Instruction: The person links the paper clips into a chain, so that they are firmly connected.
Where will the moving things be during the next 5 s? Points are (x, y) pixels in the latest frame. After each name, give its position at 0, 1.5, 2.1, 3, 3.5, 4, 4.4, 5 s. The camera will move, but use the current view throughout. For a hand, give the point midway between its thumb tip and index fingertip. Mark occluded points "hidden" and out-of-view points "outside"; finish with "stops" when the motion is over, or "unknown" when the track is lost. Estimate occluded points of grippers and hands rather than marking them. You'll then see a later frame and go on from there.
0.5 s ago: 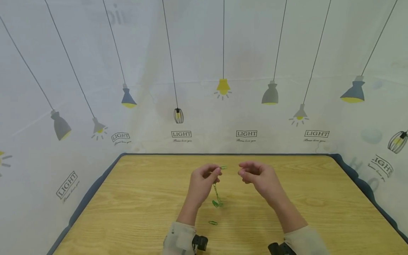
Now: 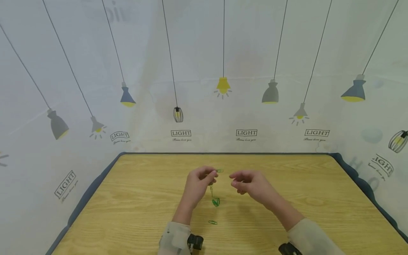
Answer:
green paper clip chain: (214, 195) (214, 196) (214, 198) (216, 198) (216, 198) (216, 198) (216, 196) (221, 182)
single green paper clip: (212, 222) (212, 222) (220, 208) (227, 179) (225, 183) (226, 185) (234, 180) (244, 172)
left hand: (217, 169) (217, 173) (217, 176) (222, 179) (222, 179) (221, 181) (223, 181) (219, 182)
right hand: (230, 178) (214, 217) (219, 209) (229, 177) (226, 179) (228, 182) (235, 179) (245, 171)

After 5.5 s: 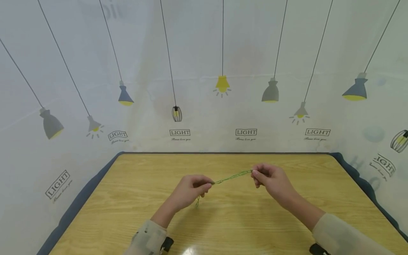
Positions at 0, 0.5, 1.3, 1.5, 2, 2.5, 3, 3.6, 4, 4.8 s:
green paper clip chain: (222, 181) (224, 181) (226, 181) (228, 181) (231, 181) (232, 180) (233, 181) (233, 180) (233, 178) (230, 192)
single green paper clip: (249, 171) (253, 172) (257, 173) (259, 173) (262, 172) (265, 172) (267, 172) (270, 172) (272, 171) (259, 173)
left hand: (213, 182) (211, 184) (208, 184) (208, 185) (205, 185) (202, 187) (199, 186) (194, 186) (190, 184) (202, 177)
right hand: (250, 170) (253, 170) (257, 171) (258, 171) (262, 171) (265, 170) (267, 171) (270, 170) (271, 169) (259, 171)

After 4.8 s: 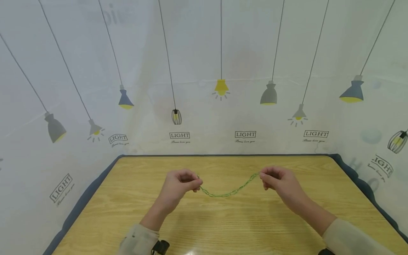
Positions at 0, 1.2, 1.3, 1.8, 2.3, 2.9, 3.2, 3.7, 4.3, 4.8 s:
green paper clip chain: (229, 194) (230, 187) (230, 187) (231, 183) (232, 182) (233, 183) (233, 184) (233, 188) (237, 192) (240, 185)
left hand: (202, 179) (229, 167) (229, 167) (231, 166) (232, 167) (231, 167) (232, 168) (232, 169) (230, 169) (229, 176)
right hand: (258, 172) (237, 162) (236, 162) (236, 163) (235, 165) (235, 167) (234, 167) (235, 171) (238, 177) (245, 174)

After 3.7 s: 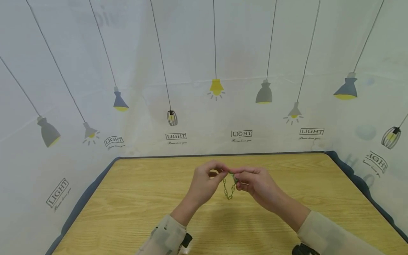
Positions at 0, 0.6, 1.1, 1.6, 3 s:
green paper clip chain: (229, 188) (233, 192) (236, 184) (235, 190) (233, 209)
left hand: (228, 169) (226, 168) (226, 176) (228, 187) (226, 203)
right hand: (231, 171) (234, 176) (241, 174) (240, 184) (238, 204)

